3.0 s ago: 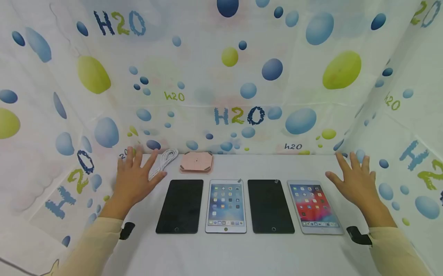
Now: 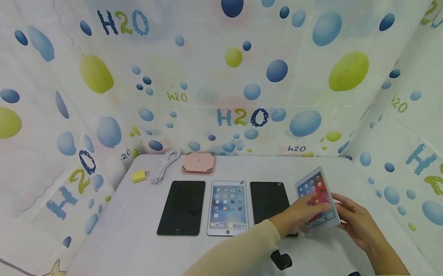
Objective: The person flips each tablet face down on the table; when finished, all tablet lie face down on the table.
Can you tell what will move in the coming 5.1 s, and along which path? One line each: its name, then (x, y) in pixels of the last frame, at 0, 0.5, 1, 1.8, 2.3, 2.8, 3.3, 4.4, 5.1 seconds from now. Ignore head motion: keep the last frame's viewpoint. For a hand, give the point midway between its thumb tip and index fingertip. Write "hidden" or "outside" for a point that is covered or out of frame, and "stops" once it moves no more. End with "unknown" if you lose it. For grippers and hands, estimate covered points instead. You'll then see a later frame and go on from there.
left hand: (318, 200) (317, 203) (309, 202) (302, 207) (300, 209) (296, 204) (295, 204) (253, 195) (248, 198)
right hand: (327, 199) (314, 204) (312, 207) (332, 208) (334, 208) (330, 207) (336, 206) (328, 200) (295, 200)

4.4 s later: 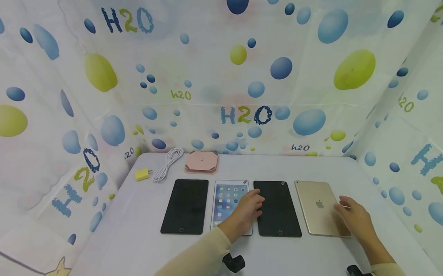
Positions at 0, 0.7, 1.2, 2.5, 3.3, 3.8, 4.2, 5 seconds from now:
black tablet with gray back: (276, 208) (276, 208) (276, 208) (277, 202) (272, 199) (267, 197) (268, 194) (275, 199)
left hand: (257, 194) (252, 197) (253, 198) (258, 199) (267, 194) (267, 194) (262, 187) (254, 198)
right hand: (333, 200) (299, 200) (294, 201) (292, 199) (276, 194) (265, 197) (267, 200) (286, 200)

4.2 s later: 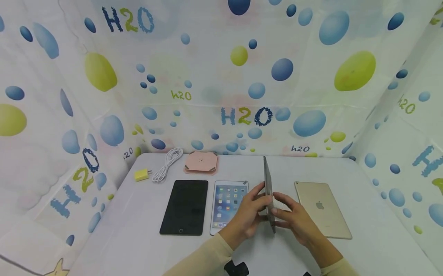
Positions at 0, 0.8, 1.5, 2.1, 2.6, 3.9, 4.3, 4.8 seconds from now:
black tablet with gray back: (269, 195) (276, 201) (277, 203) (277, 205) stops
left hand: (263, 189) (254, 199) (253, 200) (257, 199) (257, 200) (222, 192) (211, 197) (209, 200)
right hand: (268, 201) (286, 202) (288, 203) (290, 202) (290, 199) (278, 196) (261, 197) (252, 199)

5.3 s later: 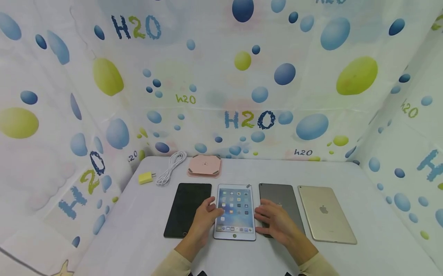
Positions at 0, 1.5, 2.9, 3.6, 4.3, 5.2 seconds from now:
white tablet with gold back and blue wallpaper: (235, 211) (231, 205) (229, 198) (234, 201) (235, 204) (236, 207)
left hand: (213, 203) (226, 200) (211, 191) (212, 201) (215, 202) (217, 204)
right hand: (255, 203) (238, 201) (238, 205) (246, 202) stops

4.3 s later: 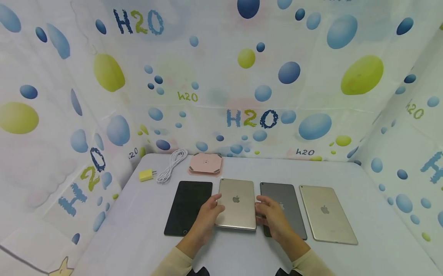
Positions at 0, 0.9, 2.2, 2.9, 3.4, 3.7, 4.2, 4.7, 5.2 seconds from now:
left hand: (217, 200) (219, 203) (191, 198) (160, 202) (163, 202) (165, 203) (165, 203) (172, 207) (180, 211)
right hand: (251, 201) (250, 203) (248, 203) (211, 208) (206, 210) (206, 210) (205, 210) (201, 211) (199, 208)

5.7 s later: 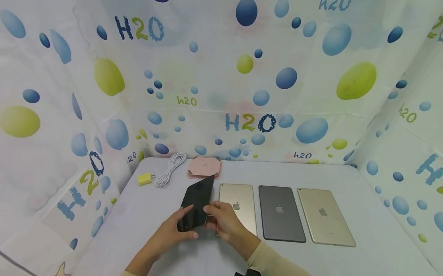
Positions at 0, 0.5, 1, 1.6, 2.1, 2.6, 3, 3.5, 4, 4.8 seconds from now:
black tablet with gray back: (196, 204) (194, 201) (187, 198) (179, 196) (184, 196) (187, 197) (187, 201) (189, 203) (190, 205) (190, 207)
left hand: (191, 219) (189, 217) (179, 211) (166, 205) (162, 204) (167, 212) (168, 217) (167, 220) (167, 221) (164, 228)
right hand: (197, 207) (192, 202) (183, 204) (189, 210) (195, 206) (197, 206) (197, 207) (198, 211) (202, 213) (203, 211)

